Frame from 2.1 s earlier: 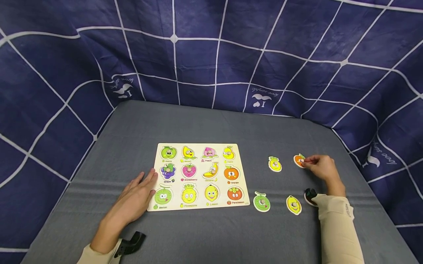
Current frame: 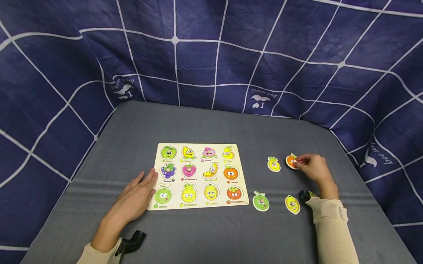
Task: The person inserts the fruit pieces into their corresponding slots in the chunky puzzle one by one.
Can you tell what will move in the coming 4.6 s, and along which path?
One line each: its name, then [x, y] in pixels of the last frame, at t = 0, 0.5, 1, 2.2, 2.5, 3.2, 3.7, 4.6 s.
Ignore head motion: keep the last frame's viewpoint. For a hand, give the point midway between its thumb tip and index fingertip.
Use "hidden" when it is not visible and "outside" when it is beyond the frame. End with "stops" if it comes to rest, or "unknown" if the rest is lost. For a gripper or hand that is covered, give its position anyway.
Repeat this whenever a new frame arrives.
orange fruit puzzle piece: [292, 161] [286, 161] [279, 163] [258, 165] [253, 167] [243, 171] [237, 172] [230, 172]
right hand: [296, 164] [291, 163] [282, 165] [260, 168] [255, 170] [244, 174] [238, 174] [230, 175]

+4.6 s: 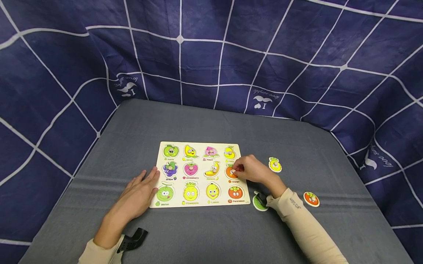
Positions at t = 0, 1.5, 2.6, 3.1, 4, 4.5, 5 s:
green melon puzzle piece: [260, 203] [260, 203] [260, 201] [260, 201] [257, 198] [240, 194] [224, 188]
right hand: [232, 175] [255, 186] [261, 205] [262, 205] [258, 201] [241, 196] [224, 192]

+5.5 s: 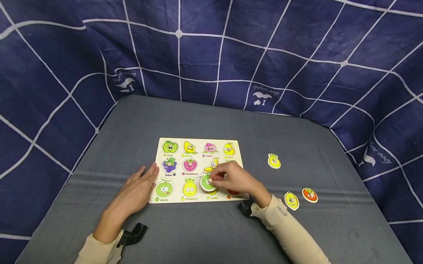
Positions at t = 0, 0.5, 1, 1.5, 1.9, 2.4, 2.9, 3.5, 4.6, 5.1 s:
green melon puzzle piece: [208, 183] [191, 183] [180, 185] [170, 188] [166, 189] stops
right hand: [208, 185] [191, 185] [180, 188] [169, 190] [165, 190] [162, 190] [162, 191] [166, 190] [197, 178] [211, 173]

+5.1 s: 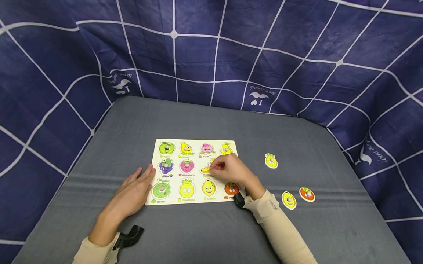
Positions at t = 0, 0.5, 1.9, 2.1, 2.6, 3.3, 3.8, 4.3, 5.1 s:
yellow pineapple puzzle piece: [271, 161] [271, 161] [271, 161] [271, 161] [271, 160] [271, 161] [271, 160] [268, 160] [254, 163]
right hand: [208, 174] [224, 163] [264, 155] [268, 156] [273, 161] [273, 163] [273, 162] [270, 162] [256, 165]

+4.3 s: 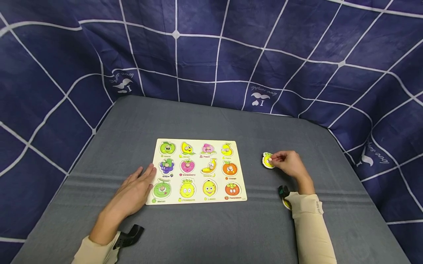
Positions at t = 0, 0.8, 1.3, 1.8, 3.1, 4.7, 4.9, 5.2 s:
yellow pineapple puzzle piece: [268, 161] [255, 163] [245, 165] [235, 170] [205, 182] [187, 188] stops
right hand: [271, 162] [256, 165] [246, 168] [236, 172] [204, 185] [185, 191] stops

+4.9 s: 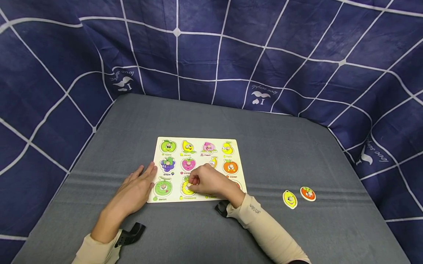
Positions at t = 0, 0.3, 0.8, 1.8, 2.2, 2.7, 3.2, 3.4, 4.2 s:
right hand: [186, 189] [187, 189] [197, 186] [221, 186] [233, 183] [248, 181] [262, 184] [265, 184] [284, 192]

